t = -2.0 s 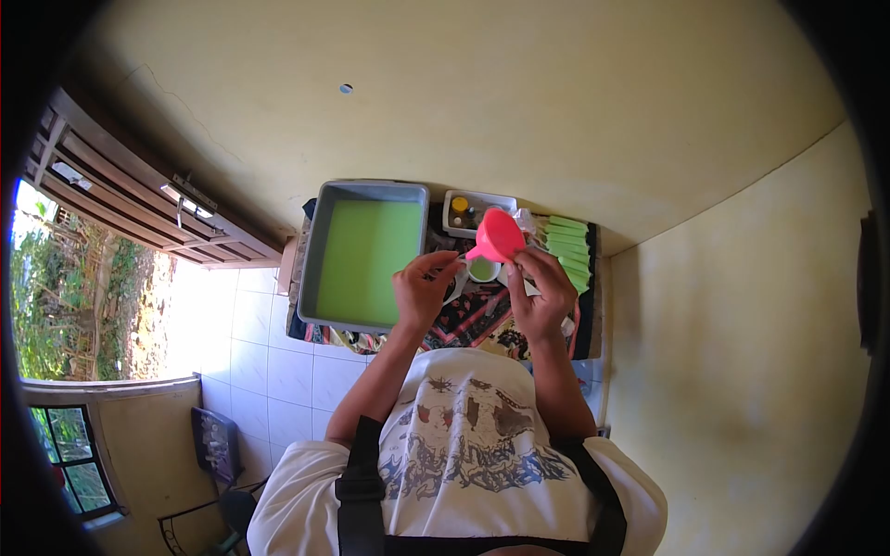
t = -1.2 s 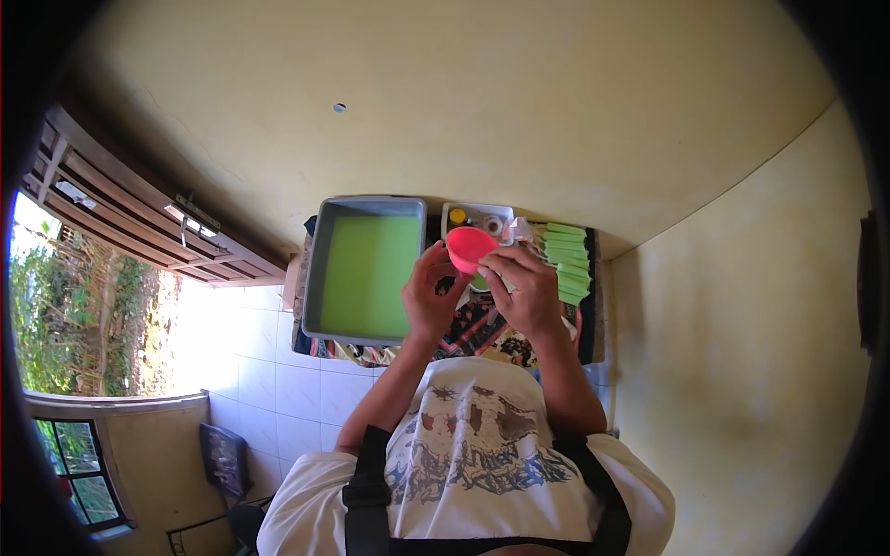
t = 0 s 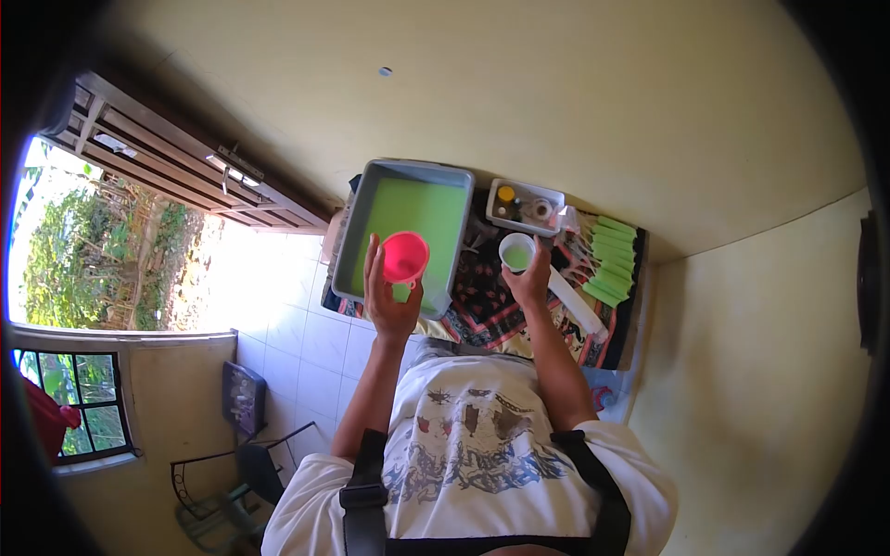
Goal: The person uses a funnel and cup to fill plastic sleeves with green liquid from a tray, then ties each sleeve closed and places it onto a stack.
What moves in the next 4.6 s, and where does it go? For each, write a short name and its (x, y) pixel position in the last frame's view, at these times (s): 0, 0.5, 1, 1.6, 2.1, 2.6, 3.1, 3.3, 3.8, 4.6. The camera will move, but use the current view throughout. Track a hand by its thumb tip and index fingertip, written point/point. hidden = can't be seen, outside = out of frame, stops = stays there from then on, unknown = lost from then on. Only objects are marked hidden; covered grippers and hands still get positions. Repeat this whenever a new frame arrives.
pink plastic funnel: (403, 257) (324, 244) (303, 246) (329, 245) (443, 226) (484, 212) (470, 204) (464, 201) (429, 202) (324, 223)
translucent plastic cup: (517, 253) (417, 229) (416, 245) (405, 235) (488, 201) (508, 183) (490, 168) (476, 166) (433, 171) (419, 236)
clear plastic sleeve: hidden (341, 279) (318, 279) (341, 279) (438, 269) (477, 268) (461, 258) (455, 254) (430, 253) (330, 257)
left hand: (413, 276)/(380, 245) (333, 263)/(301, 232) (314, 265)/(284, 235) (337, 265)/(309, 232) (441, 251)/(427, 197) (485, 235)/(473, 170) unknown
right hand: (505, 265)/(536, 235) (421, 243)/(419, 206) (428, 249)/(412, 227) (407, 254)/(414, 210) (504, 233)/(503, 165) (540, 207)/(511, 146) (519, 198)/(483, 138) (520, 193)/(463, 137) (464, 190)/(431, 136) (428, 237)/(415, 221)

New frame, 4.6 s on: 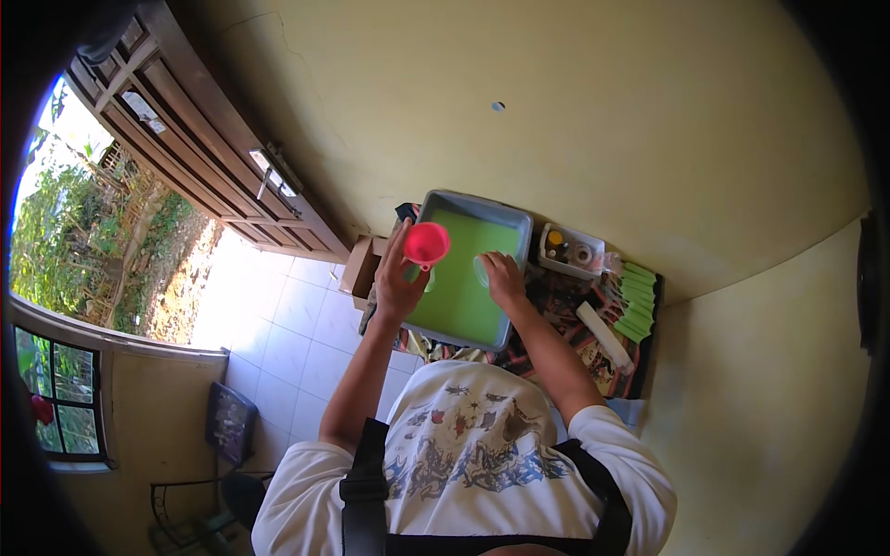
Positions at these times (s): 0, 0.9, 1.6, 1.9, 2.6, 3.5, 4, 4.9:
pink plastic funnel: (426, 243) (484, 247) (592, 262) (591, 261) (576, 273) (579, 299) stops
translucent plastic cup: (484, 270) (543, 229) (613, 235) (625, 247) (574, 299) (566, 307) stops
clear plastic sleeve: (428, 279) hidden hidden (585, 296) hidden (571, 310) (579, 315) (629, 320)
left hand: (427, 264)/(409, 221) (478, 269)/(470, 219) (583, 283)/(582, 233) (579, 281)/(579, 233) (566, 294)/(558, 246) (574, 299)/(560, 255) (583, 299)/(585, 272) (621, 322)/(629, 311)
right hand: (493, 271)/(482, 255) (546, 252)/(567, 205) (630, 262)/(631, 225) (624, 270)/(654, 234) (575, 315)/(605, 280) (567, 310)/(594, 287) (578, 306)/(582, 299) (644, 310)/(633, 313)

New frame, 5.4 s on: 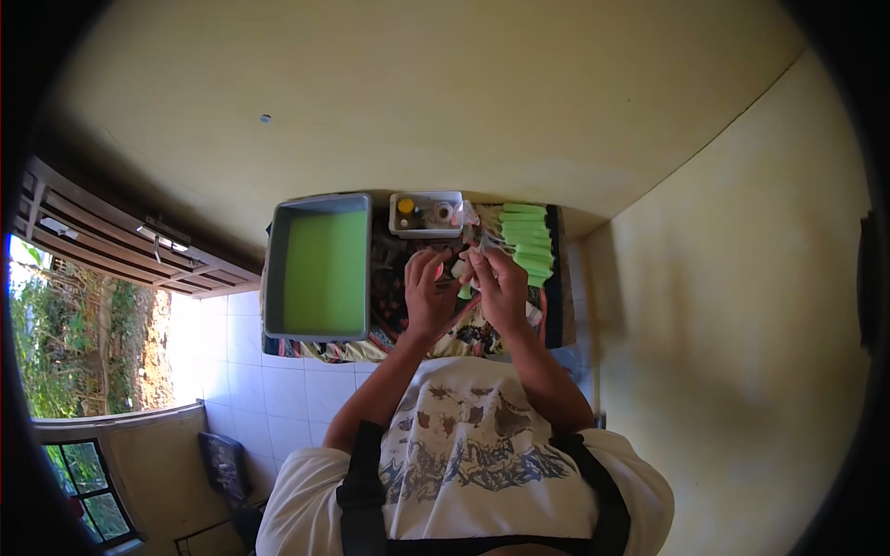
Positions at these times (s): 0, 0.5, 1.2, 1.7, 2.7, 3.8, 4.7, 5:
clear plastic sleeve: (464, 284) (474, 295) (447, 267) (427, 296) (435, 292) (425, 259) (430, 274) (411, 277)
left hand: (456, 277)/(450, 261) (456, 274)/(465, 279) (439, 285)/(433, 284) (423, 280)/(419, 277) (430, 265)/(425, 261) (419, 256)/(404, 250) (411, 260)/(398, 251) (418, 267)/(420, 258)
right hand: (472, 255)/(464, 259) (495, 301)/(480, 310) (445, 264)/(448, 262) (433, 272)/(432, 266) (436, 270)/(440, 260) (430, 267)/(434, 255) (433, 265)/(439, 259) (431, 261)/(430, 259)

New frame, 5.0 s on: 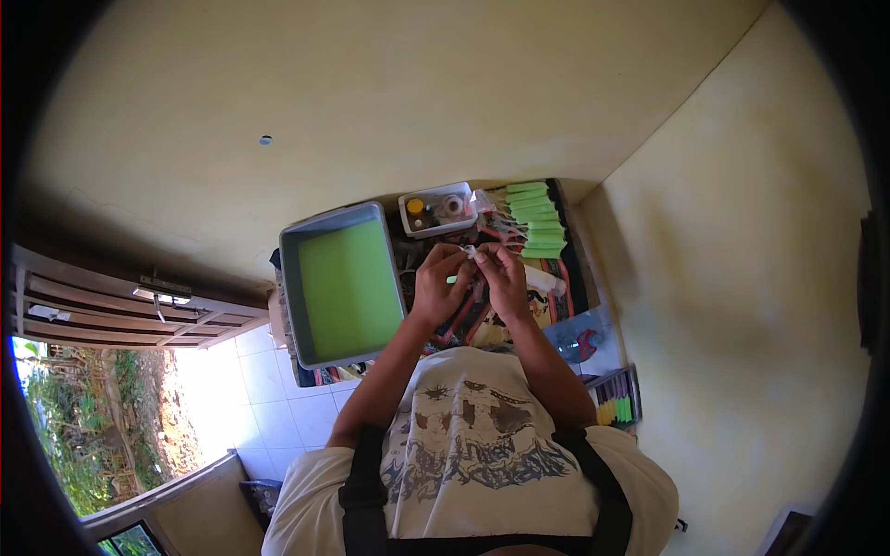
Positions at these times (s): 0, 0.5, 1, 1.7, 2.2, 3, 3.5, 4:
clear plastic sleeve: (456, 274) (462, 275) (513, 274) (541, 249) stops
left hand: (465, 263)/(466, 254) (465, 271)/(465, 267) (503, 258)/(505, 260) (534, 254)/(533, 248) (534, 265)/(538, 252) (460, 262)/(468, 247) (445, 265)/(452, 256) (458, 259)/(459, 238)
right hand: (478, 254)/(474, 253) (490, 251)/(489, 251) (520, 256)/(527, 237) (549, 252)/(544, 240) (573, 263)/(574, 248) (482, 266)/(483, 257) (485, 259)/(488, 255) (485, 252)/(484, 247)

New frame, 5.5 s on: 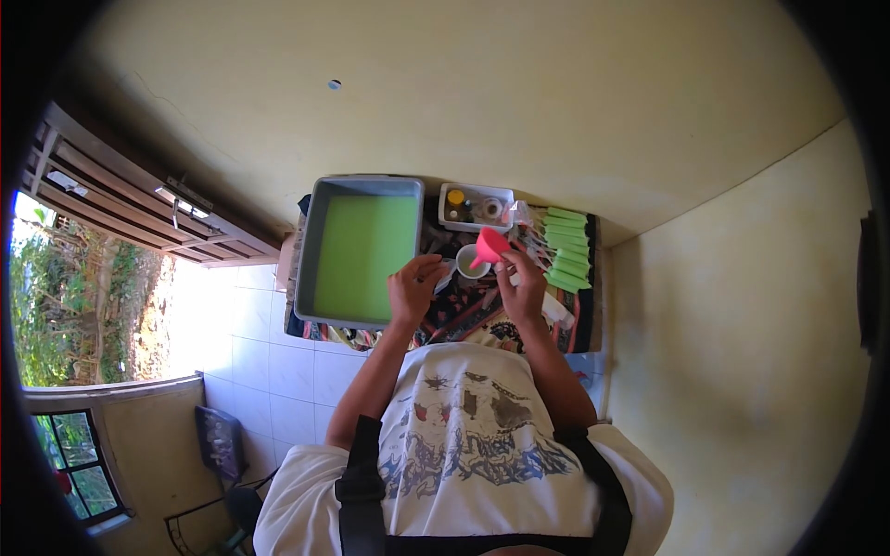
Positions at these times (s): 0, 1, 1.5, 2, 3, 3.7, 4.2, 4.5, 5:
pink plastic funnel: (489, 247) (466, 252) (451, 258) (439, 254) (314, 257) (294, 257) (300, 263) (290, 268) (297, 263)
translucent plastic cup: (473, 261) (473, 261) (473, 261) (473, 261) (374, 248) (354, 263) (375, 269) (360, 274) (360, 243)
clear plastic sleeve: (445, 277) (434, 289) (436, 296) (399, 296) (325, 296) (300, 289) (308, 294) (300, 302) (310, 296)
left hand: (445, 269)/(437, 259) (432, 282)/(427, 268) (443, 282)/(429, 253) (443, 277)/(432, 251) (318, 278)/(293, 255) (295, 275)/(271, 254) (303, 284)/(277, 261) (294, 289)/(267, 267) (304, 282)/(275, 260)
right hand: (500, 265)/(504, 254) (479, 285)/(481, 269) (457, 290)/(457, 275) (477, 280)/(471, 252) (376, 265)/(367, 222) (355, 283)/(347, 238) (380, 278)/(359, 250) (364, 289)/(348, 253) (351, 270)/(368, 210)

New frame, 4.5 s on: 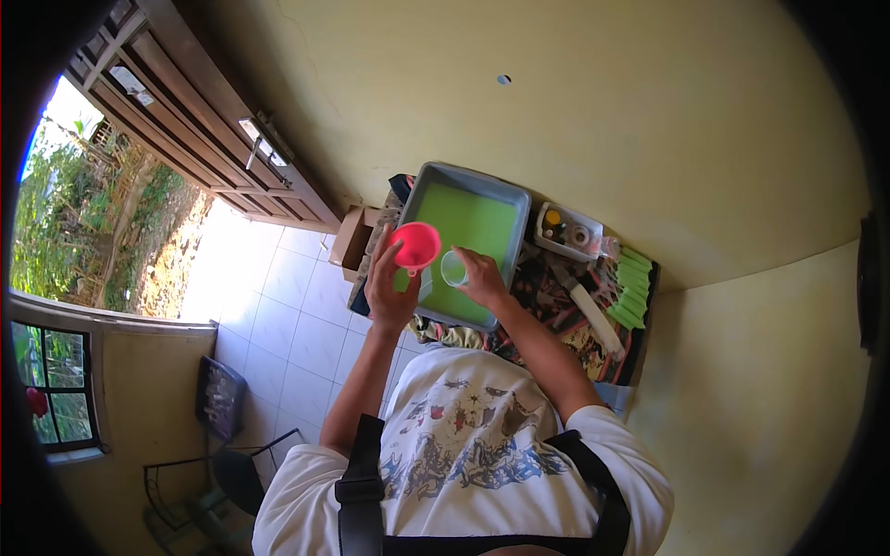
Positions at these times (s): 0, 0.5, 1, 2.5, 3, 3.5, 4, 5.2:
pink plastic funnel: (414, 246) (425, 243) (419, 239) (565, 250) (618, 255) (632, 259) (620, 246) (424, 225)
translucent plastic cup: (456, 268) (492, 242) (477, 248) (618, 247) (671, 256) (693, 255) (695, 227) (479, 252)
clear plastic sleeve: (424, 285) (437, 281) (429, 276) hidden (611, 289) (618, 296) (607, 284) hidden
left hand: (416, 269)/(400, 239) (430, 265)/(412, 235) (422, 261)/(402, 227) (551, 268)/(557, 227) (604, 272)/(616, 232) (619, 274)/(628, 234) (606, 263)/(612, 219) (420, 249)/(403, 210)
right hand: (458, 284)/(454, 245) (481, 265)/(515, 212) (473, 266)/(485, 223) (604, 270)/(644, 210) (662, 269)/(686, 226) (681, 265)/(702, 226) (667, 254)/(669, 215) (481, 258)/(467, 235)

